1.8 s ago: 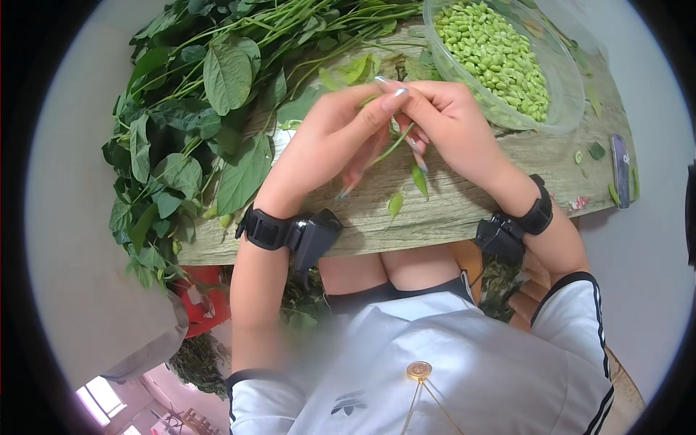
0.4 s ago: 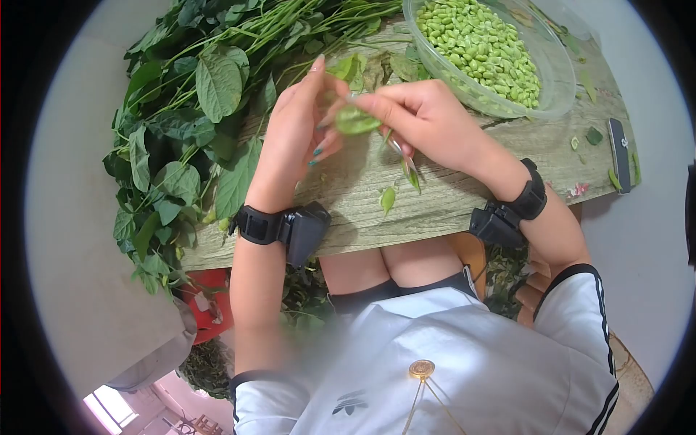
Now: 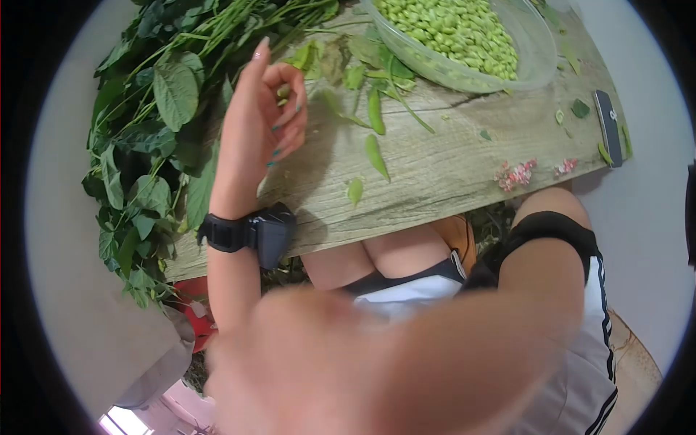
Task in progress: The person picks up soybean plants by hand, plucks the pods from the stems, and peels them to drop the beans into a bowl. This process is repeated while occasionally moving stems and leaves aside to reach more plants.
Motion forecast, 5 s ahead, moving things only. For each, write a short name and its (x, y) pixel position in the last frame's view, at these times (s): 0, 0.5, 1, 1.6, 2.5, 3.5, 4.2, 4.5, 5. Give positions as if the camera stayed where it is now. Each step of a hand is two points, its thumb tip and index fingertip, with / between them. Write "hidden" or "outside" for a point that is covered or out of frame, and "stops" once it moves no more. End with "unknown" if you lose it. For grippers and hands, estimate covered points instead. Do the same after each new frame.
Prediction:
green soybean pod: (334, 271) (374, 425) (498, 263) hidden hidden hidden hidden hidden hidden
green soybean pod: (376, 157) (376, 157) (376, 157) (352, 127) (309, 80) (314, 88) (322, 94) (319, 79) (318, 87)
left hand: (261, 45)/(298, 87) (267, 46)/(303, 91) (277, 49)/(308, 96) outside (284, 62)/(289, 122) (293, 89)/(327, 115) (313, 101)/(323, 128) (298, 87)/(323, 118) (317, 97)/(327, 122)
right hand: (337, 358)/(312, 352) (528, 432)/(540, 420) (536, 296)/(528, 252) (369, 178)/(390, 155) (333, 96)/(328, 79) (342, 95)/(333, 78) (326, 83)/(334, 116) (326, 79)/(328, 93) (329, 75)/(346, 115)

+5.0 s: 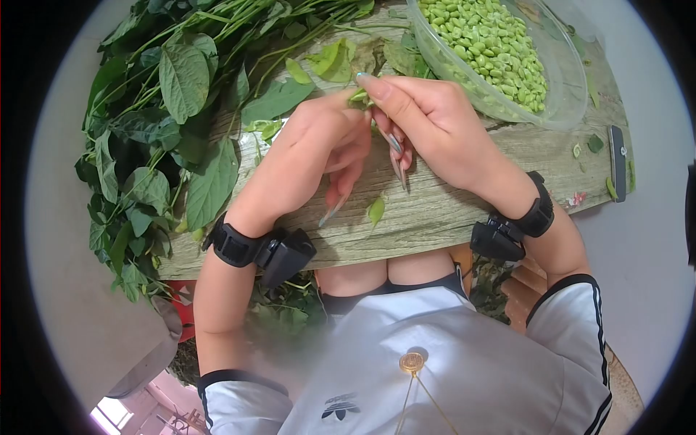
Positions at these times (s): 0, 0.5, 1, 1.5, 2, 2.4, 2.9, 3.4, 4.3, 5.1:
green soybean pod: (360, 99) (372, 106) (369, 107) (373, 127) (368, 124) (375, 121) (369, 103) (337, 152) hidden hidden
left hand: (356, 109)/(361, 138) (353, 120)/(349, 151) (364, 108)/(380, 122) (375, 134)/(347, 173) (351, 101)/(353, 159) (364, 108)/(351, 162) (338, 80)/(302, 142) (272, 45)/(262, 87) (603, 0)/outside (344, 61)/(328, 121)
right hand: (375, 87)/(382, 132) (379, 83)/(384, 135) (373, 92)/(380, 138) (367, 111)/(377, 138) (367, 107)/(377, 129) (371, 102)/(376, 124) (375, 85)/(387, 131) (355, 161)/(370, 154) (381, 99)/(405, 111) (386, 114)/(393, 98)

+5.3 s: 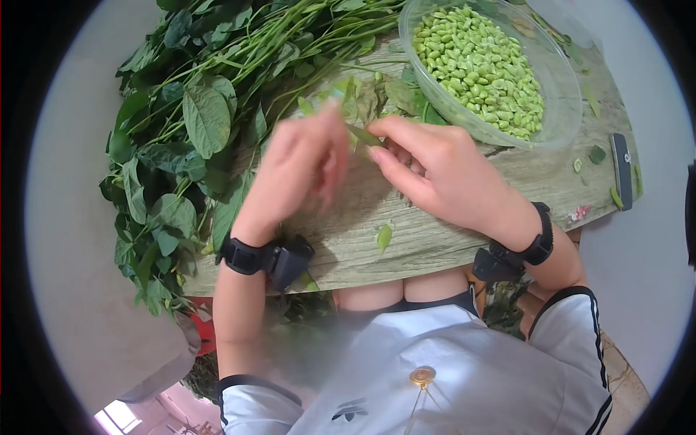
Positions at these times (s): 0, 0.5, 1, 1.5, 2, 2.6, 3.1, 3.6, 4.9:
green soybean pod: (364, 136) (368, 176) (394, 181) (357, 129) (373, 119) (357, 149) (361, 145) (364, 139) (354, 120)
left hand: (330, 106)/(336, 158) (387, 69)/(361, 75) outside/(329, 11) (324, 95)/(323, 158) (346, 137)/(365, 164) (341, 124)/(330, 181) (347, 124)/(341, 177) (346, 125)/(364, 155) (319, 122)/(351, 156)
right hand: (381, 159)/(378, 137) (381, 194)/(385, 171) (402, 210)/(417, 182) (380, 150)/(375, 129) (374, 141)/(345, 103) (364, 163)/(371, 141) (368, 156)/(380, 147) (367, 123)/(387, 177) (384, 119)/(379, 116)

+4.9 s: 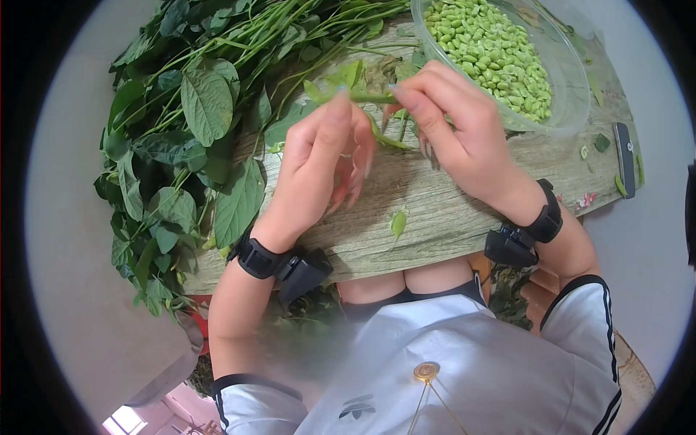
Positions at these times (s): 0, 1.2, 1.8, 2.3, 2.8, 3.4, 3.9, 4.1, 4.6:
green soybean pod: (372, 99) (361, 112) (348, 136) (348, 136) (368, 146) (362, 132) (390, 120) (382, 136) (388, 132)
left hand: (336, 99)/(368, 138) (364, 108)/(381, 136) (364, 122)/(372, 161) (368, 129)/(383, 151) (362, 131)/(377, 168) (356, 120)/(365, 165) (359, 114)/(373, 150) (347, 127)/(380, 160) (370, 121)/(385, 162)
right hand: (406, 98)/(397, 96) (396, 126)/(384, 107) (372, 171)/(394, 145) (370, 183)/(397, 144) (373, 167)/(392, 167) (390, 142)/(396, 143) (524, 23)/outside (431, 114)/(435, 89) (401, 128)/(390, 149)

